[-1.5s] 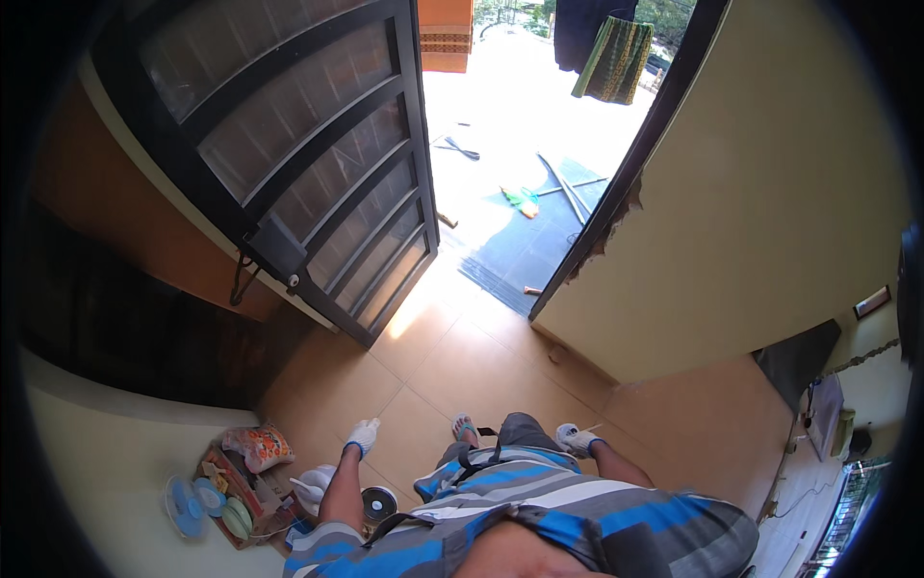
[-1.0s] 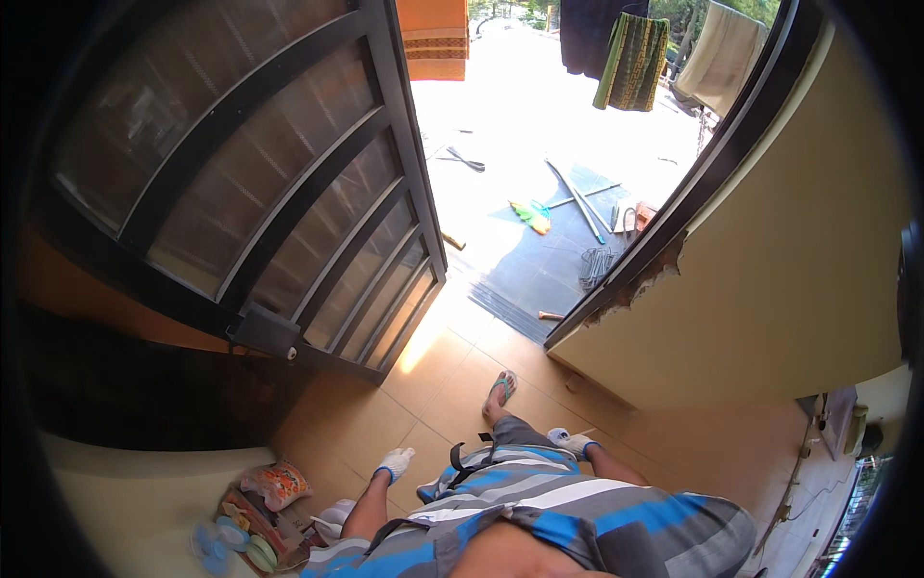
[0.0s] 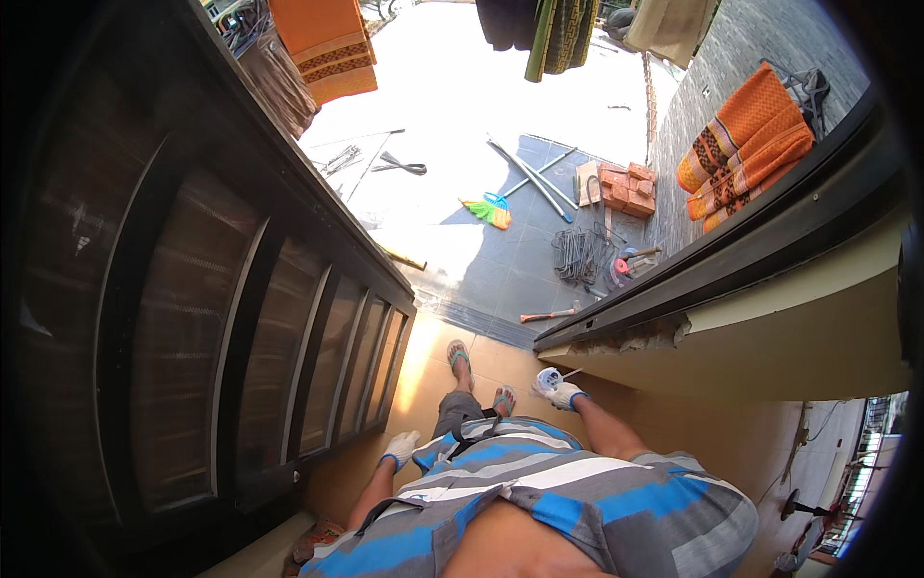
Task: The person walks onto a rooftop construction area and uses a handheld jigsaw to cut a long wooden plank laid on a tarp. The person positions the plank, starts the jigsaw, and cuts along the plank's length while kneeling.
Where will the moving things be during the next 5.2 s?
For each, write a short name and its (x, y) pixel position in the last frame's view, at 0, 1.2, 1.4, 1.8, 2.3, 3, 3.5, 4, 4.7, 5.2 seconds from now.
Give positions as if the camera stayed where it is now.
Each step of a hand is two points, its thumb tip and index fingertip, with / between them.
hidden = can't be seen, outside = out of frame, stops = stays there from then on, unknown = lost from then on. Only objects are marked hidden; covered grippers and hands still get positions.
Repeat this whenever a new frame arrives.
drink cup with straw in clear plastic bag: (547, 380) (534, 344) (533, 328) (538, 286) (539, 310) (535, 300) (538, 316) stops
left hand: (418, 434)/(416, 440) (395, 336)/(395, 346) (403, 342)/(397, 350) (413, 291)/(411, 302) (421, 284)/(414, 297) (414, 320)/(407, 326) (416, 338)/(419, 320) (411, 345)/(417, 342) stops
right hand: (537, 394)/(550, 401) (523, 349)/(530, 355) (523, 332)/(527, 340) (530, 297)/(537, 308) (525, 309)/(528, 318) (526, 308)/(533, 317) (530, 317)/(538, 323) stops

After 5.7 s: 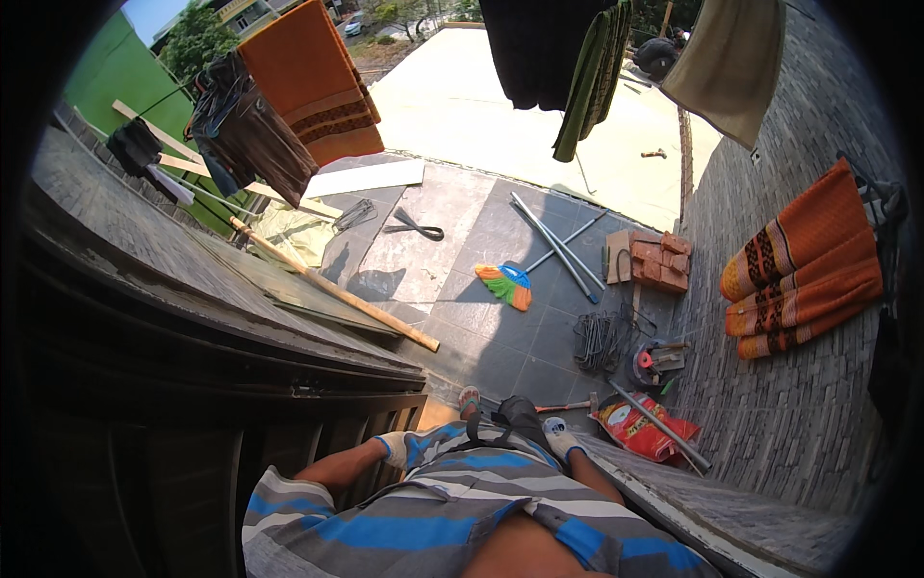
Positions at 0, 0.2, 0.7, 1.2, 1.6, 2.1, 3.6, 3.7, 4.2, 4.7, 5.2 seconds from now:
left hand: (422, 466)/(429, 462) (418, 467)/(424, 463) (417, 470)/(424, 466) (414, 462)/(426, 454) (416, 464)/(429, 457) (415, 464)/(430, 453) (418, 470)/(429, 459) (418, 471)/(431, 457) (413, 467)/(426, 453) (416, 455)/(426, 443) (437, 414)/(447, 397)

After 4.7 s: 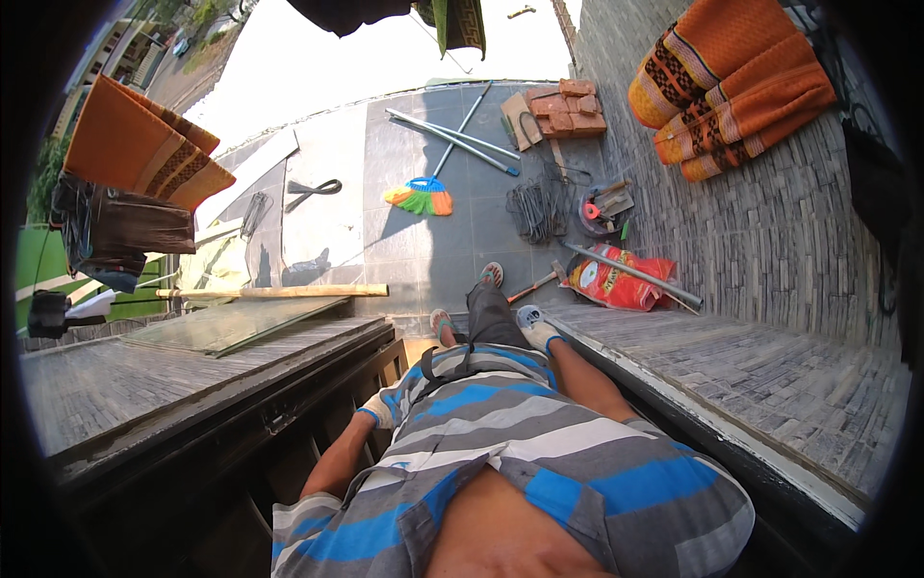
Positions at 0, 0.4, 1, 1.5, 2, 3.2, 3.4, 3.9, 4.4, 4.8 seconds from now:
drink cup with straw in clear plastic bag: (528, 316) (538, 313) (551, 292) (563, 274) (533, 209) (434, 108) (398, 79) (388, 99) (428, 51) (456, 21)
left hand: (412, 410)/(416, 393) (409, 363)/(411, 341) (410, 291)/(412, 266) (416, 247)/(408, 237) (384, 235)/(385, 233) (325, 184)/(328, 194) (294, 153)/(299, 160) (270, 110)/(273, 113) (282, 60)/(283, 67) (329, 44)/(330, 50)
right hand: (519, 328)/(531, 333) (528, 323)/(535, 331) (544, 288)/(542, 298) (557, 283)/(556, 295) (543, 213)/(546, 227) (441, 105)/(454, 110) (406, 80)/(412, 86) (371, 104)/(377, 115) (345, 116)/(353, 122) (395, 58)/(397, 68)

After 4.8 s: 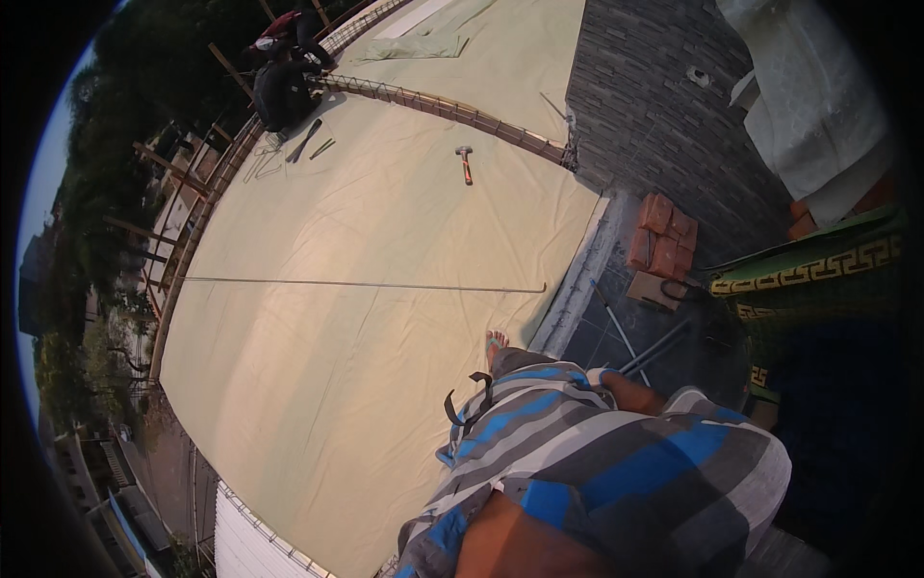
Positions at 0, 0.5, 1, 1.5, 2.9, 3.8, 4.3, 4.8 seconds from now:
drink cup with straw in clear plastic bag: (581, 278) (531, 197) (520, 207) (511, 216) hidden (476, 147) (475, 152) (471, 171)
left hand: (457, 453)/(454, 450) (385, 315)/(384, 320) (364, 168)/(363, 174) (356, 213)/(355, 225) (357, 116)/(356, 127) (364, 113)/(363, 123) stops
right hand: (574, 385)/(581, 387) (545, 234)/(549, 240) (518, 298)/(524, 315) (505, 225)/(508, 239) (476, 164)/(473, 179) (469, 145)/(470, 163) (470, 154)/(466, 168) (464, 174)/(458, 186)

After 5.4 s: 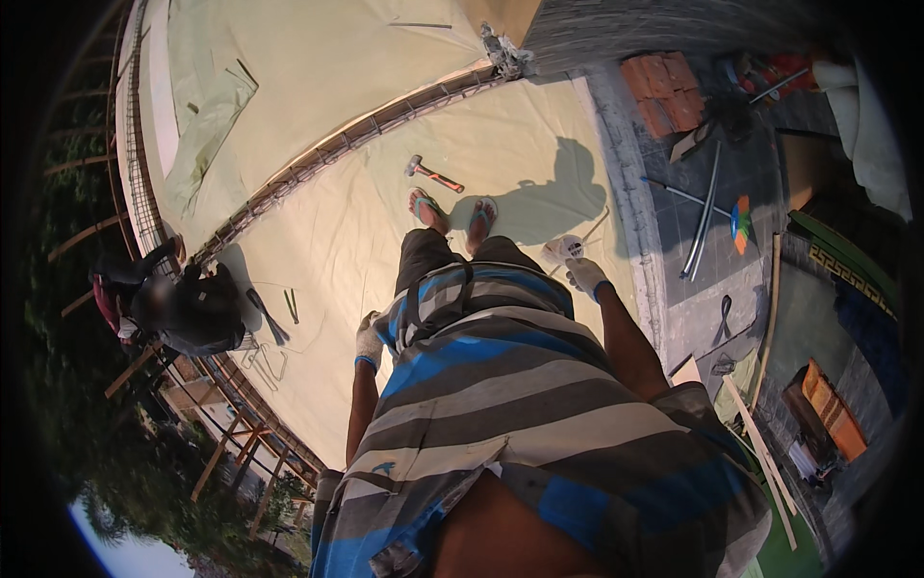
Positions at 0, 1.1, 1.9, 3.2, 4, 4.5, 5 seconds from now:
drink cup with straw in clear plastic bag: (563, 250) (508, 243) (444, 219) (417, 158) (377, 195) (369, 180) (353, 159)
left hand: (378, 315)/(378, 310) (324, 297)/(330, 295) (304, 310)/(311, 309) (301, 303)/(306, 297) (247, 281)/(256, 281) (250, 273)/(258, 273) (255, 268)/(259, 268)
right hand: (564, 260)/(564, 268) (518, 259)/(519, 270) (450, 234)/(463, 244) (420, 173)/(435, 182) (383, 207)/(394, 221) (370, 192)/(382, 207) (352, 173)/(368, 184)

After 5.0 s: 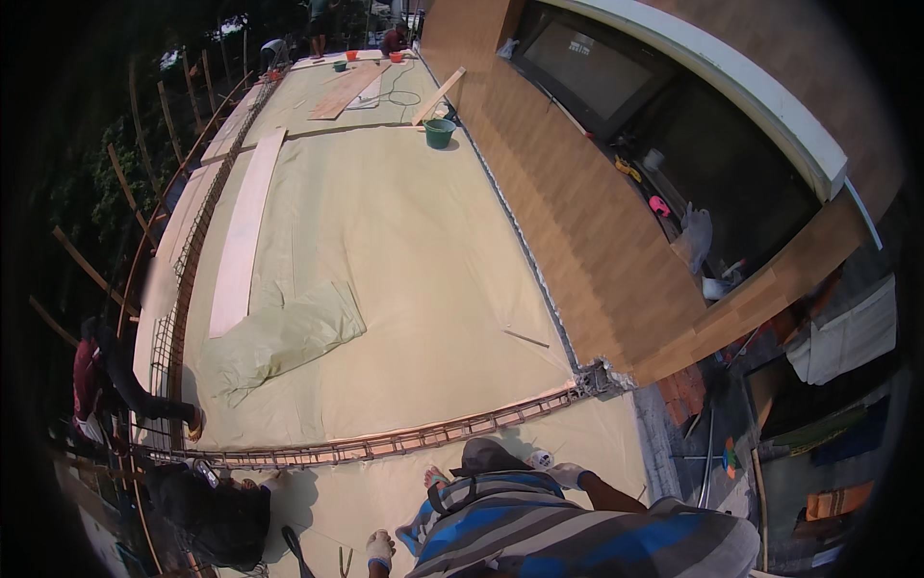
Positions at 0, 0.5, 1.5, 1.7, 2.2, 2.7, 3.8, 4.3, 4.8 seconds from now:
drink cup with straw in clear plastic bag: (540, 460) (554, 452) (518, 366) (504, 296) (494, 283) hidden (476, 75) (498, 51) (521, 54)
left hand: (381, 529)/(384, 530) (383, 515)/(387, 518) (359, 390)/(361, 393) (357, 323)/(359, 326) (354, 308)/(355, 317) (335, 190)/(331, 199) (357, 157)/(357, 162) (353, 129)/(353, 132) (373, 130)/(372, 135)
right hand: (543, 471)/(548, 481) (544, 463)/(544, 468) (514, 363)/(522, 374) (509, 307)/(513, 318) (494, 283)/(498, 295) (460, 247)/(467, 262) (491, 66)/(489, 71) (513, 34)/(513, 38) (530, 43)/(530, 48)

